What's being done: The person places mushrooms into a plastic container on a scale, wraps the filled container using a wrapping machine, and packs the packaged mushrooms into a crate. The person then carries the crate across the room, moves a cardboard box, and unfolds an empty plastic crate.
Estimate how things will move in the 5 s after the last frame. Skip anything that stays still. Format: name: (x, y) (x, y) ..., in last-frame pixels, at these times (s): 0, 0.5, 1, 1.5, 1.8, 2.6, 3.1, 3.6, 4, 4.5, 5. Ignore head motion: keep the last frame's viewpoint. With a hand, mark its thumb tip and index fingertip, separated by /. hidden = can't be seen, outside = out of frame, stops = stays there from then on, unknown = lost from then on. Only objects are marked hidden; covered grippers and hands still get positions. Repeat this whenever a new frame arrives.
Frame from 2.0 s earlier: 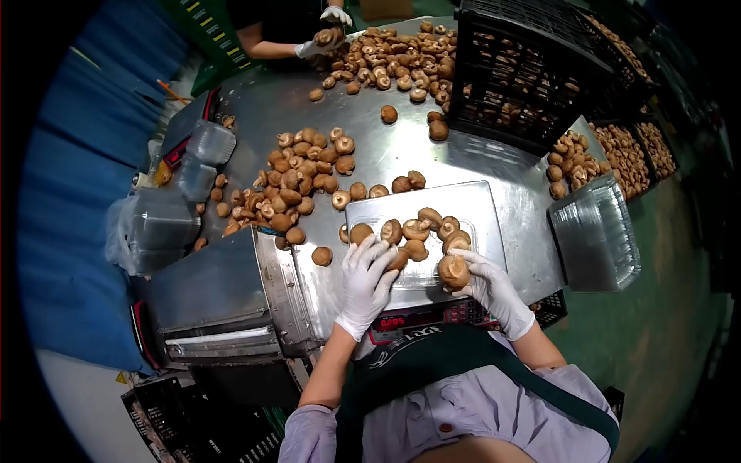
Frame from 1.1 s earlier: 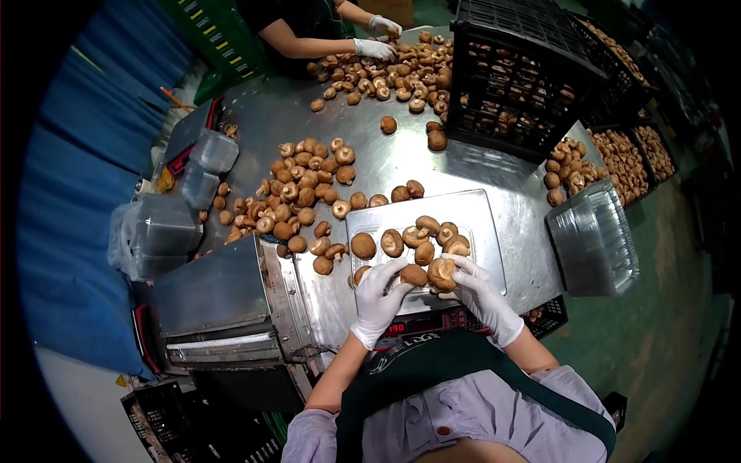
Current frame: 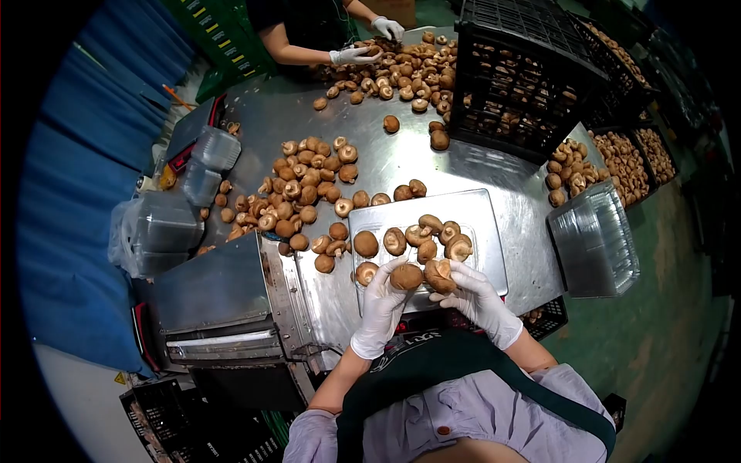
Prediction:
large brown shiitake mushroom: (440, 275) (440, 276) (443, 271) (437, 261) (408, 165) (396, 165) (395, 166) (397, 167) (398, 163) (420, 157) (573, 280)
brown shiitake mushroom: (406, 277) (404, 277) (402, 274) (407, 272) (380, 168) (377, 168) (377, 168) (381, 171) (383, 160) (404, 147) (563, 271)
left hand: (407, 287)/(402, 260) (408, 283)/(397, 261) (405, 282)/(392, 261) (415, 280)/(403, 267) (387, 172)/(377, 169) (382, 169)/(377, 172) (384, 169)/(377, 177) (383, 173)/(380, 172) (384, 175)/(383, 157) (378, 173)/(371, 157) (383, 174)/(384, 167)
right hand: (455, 274)/(438, 264) (454, 275)/(437, 263) (456, 271)/(445, 253) (441, 275)/(440, 242) (399, 180)/(402, 168) (386, 173)/(396, 175) (385, 172)/(399, 183) (387, 177)/(401, 174) (390, 178)/(385, 150) (408, 171)/(405, 139) (559, 293)/(563, 267)

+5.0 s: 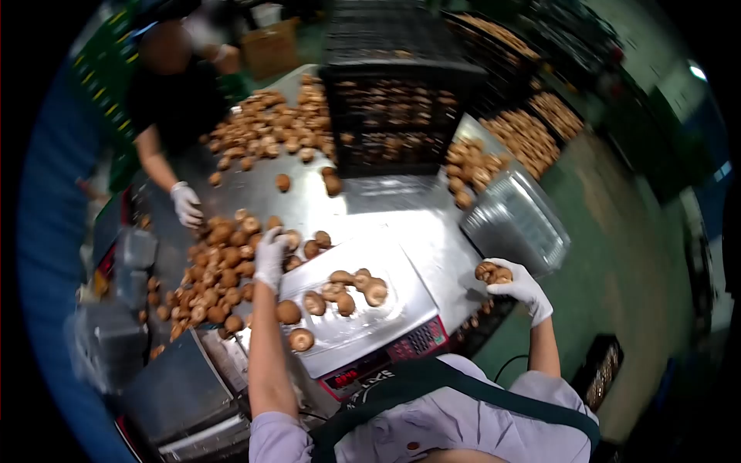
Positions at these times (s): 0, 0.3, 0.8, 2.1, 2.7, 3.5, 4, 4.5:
large brown shiitake mushroom: (499, 275) (509, 309) hidden hidden hidden hidden hidden hidden
round brown mushroom: hidden hidden (237, 239) (255, 307) (316, 309) (336, 329) stops
dark brown mushroom: hidden hidden (320, 240) (344, 233) hidden hidden hidden hidden
pair of brown mushrooms: hidden hidden hidden hidden hidden (267, 298) (265, 295) (316, 315)
left hand: (285, 237)/(286, 229) (284, 235)/(282, 228) (256, 228)/(255, 222) (263, 313)/(245, 298) (322, 336)/(317, 303) (277, 317)/(256, 293) (270, 301)/(259, 291) (306, 321)/(306, 309)
right hand: (488, 292)/(485, 266) (504, 319)/(516, 298) (429, 250)/(427, 243) (344, 249)/(329, 218) (504, 312)/(500, 297) (401, 312)/(396, 298) (396, 313)/(392, 301) (344, 317)/(328, 290)

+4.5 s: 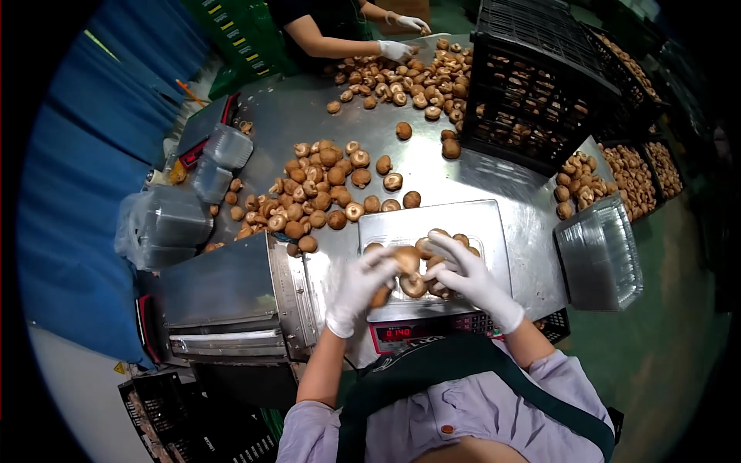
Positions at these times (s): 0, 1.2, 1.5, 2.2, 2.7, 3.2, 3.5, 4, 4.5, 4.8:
pair of brown mushrooms: (405, 260) (390, 264) (390, 264) (390, 264) (390, 265) hidden hidden hidden (387, 266) (387, 266)
left hand: (396, 262)/(398, 251) (334, 262)/(332, 250) (343, 271)/(342, 261) (341, 267)/(337, 256) (383, 266)/(376, 248) (442, 277)/(443, 247) (436, 272)/(433, 253) (431, 274)/(432, 255) (346, 260)/(347, 249) (365, 266)/(359, 251)
right hand: (438, 270)/(430, 239) (496, 288)/(498, 268) (478, 298)/(485, 279) (509, 256)/(509, 247) (455, 250)/(453, 226) (468, 274)/(463, 247) (463, 268)/(464, 244) (455, 275)/(456, 254) (513, 267)/(510, 257) (482, 265)/(487, 242)

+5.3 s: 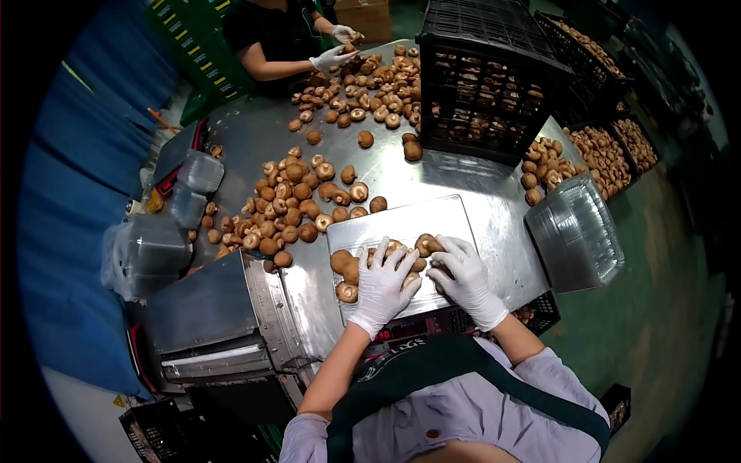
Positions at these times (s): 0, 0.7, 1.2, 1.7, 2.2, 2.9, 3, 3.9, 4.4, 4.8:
clear plastic tray of mushrooms: (393, 271) (393, 271) (390, 273) (298, 294) (198, 312) (190, 322) (190, 322) (190, 322) (189, 321) (184, 336)
clear plastic wrapping film: hidden hidden hidden hidden hidden (203, 356) (201, 357) (192, 300) (188, 317) (185, 332)
left hand: (419, 281)/(415, 252) (309, 267)/(301, 253) (334, 272)/(331, 264) (249, 296)/(250, 289) (177, 309)/(178, 305) (179, 366)/(181, 362) (180, 369)/(180, 365) (169, 306)/(168, 293) (157, 318)/(166, 319) (164, 338)/(175, 341)
right hand: (436, 269)/(438, 253) (478, 261)/(475, 254) (452, 266)/(456, 264) (366, 286)/(373, 284) (225, 308)/(233, 311) (245, 360)/(236, 349) (242, 362)/(232, 352) (208, 285)/(208, 276) (207, 297)/(223, 294) (199, 325)/(216, 327)

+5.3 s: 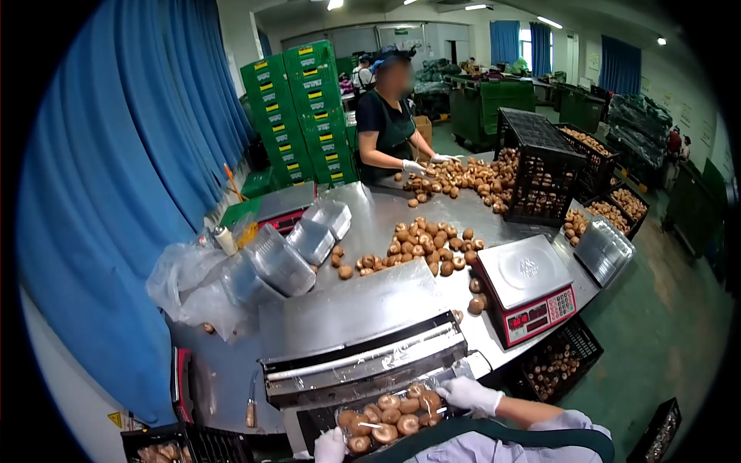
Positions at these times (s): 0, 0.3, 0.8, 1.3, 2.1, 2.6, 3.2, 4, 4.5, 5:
clear plastic tray of mushrooms: (389, 419) (403, 436) (409, 438) (415, 436) (402, 442) hidden hidden hidden hidden hidden
clear plastic wrapping film: (389, 411) (397, 420) (404, 414) (408, 415) (396, 437) hidden hidden hidden hidden hidden
left hand: (336, 430)/(339, 438) (341, 452)/(342, 454) (389, 427)/(389, 426) (389, 432)/(391, 429) (385, 441)/(371, 441) unknown
right hand: (434, 391)/(441, 392) (456, 407)/(467, 410) (438, 399)/(419, 416) (468, 360)/(436, 373) (407, 413)/(398, 412) (362, 441)/(363, 445) (354, 444)/(353, 449) unknown

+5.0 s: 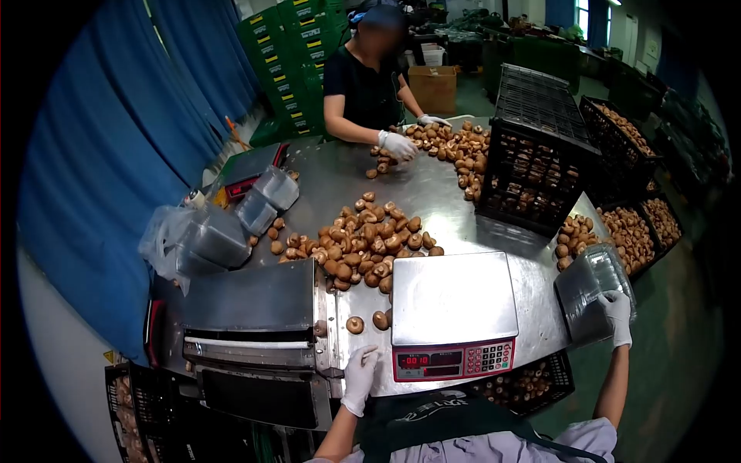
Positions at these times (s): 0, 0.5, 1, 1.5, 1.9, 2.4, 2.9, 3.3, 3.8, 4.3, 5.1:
clear plastic tray: (593, 292) (592, 293) (586, 291) (453, 301) (455, 308) stops
handful of brown mushrooms: hidden hidden hidden hidden hidden (375, 244) (372, 244) (364, 243) (418, 250) (467, 292) (461, 293)
left hand: (375, 356)/(375, 349) (374, 332)/(348, 320) (392, 328)/(365, 306) (383, 312)/(353, 292) (386, 309)/(353, 290) (375, 269)/(352, 258) (382, 256)/(352, 244) (378, 251)/(346, 235) (435, 274)/(398, 235) (451, 324)/(441, 285) (441, 277)/(447, 261)
right hand: (600, 296)/(605, 295) (604, 295)/(604, 301) (603, 275)/(607, 275) (466, 304)/(465, 290) (429, 212)/(436, 218) (388, 219)/(390, 222) (375, 250)/(367, 231) (366, 256)/(359, 233) (424, 273)/(416, 229) (481, 311)/(479, 279) (494, 283)/(497, 269)

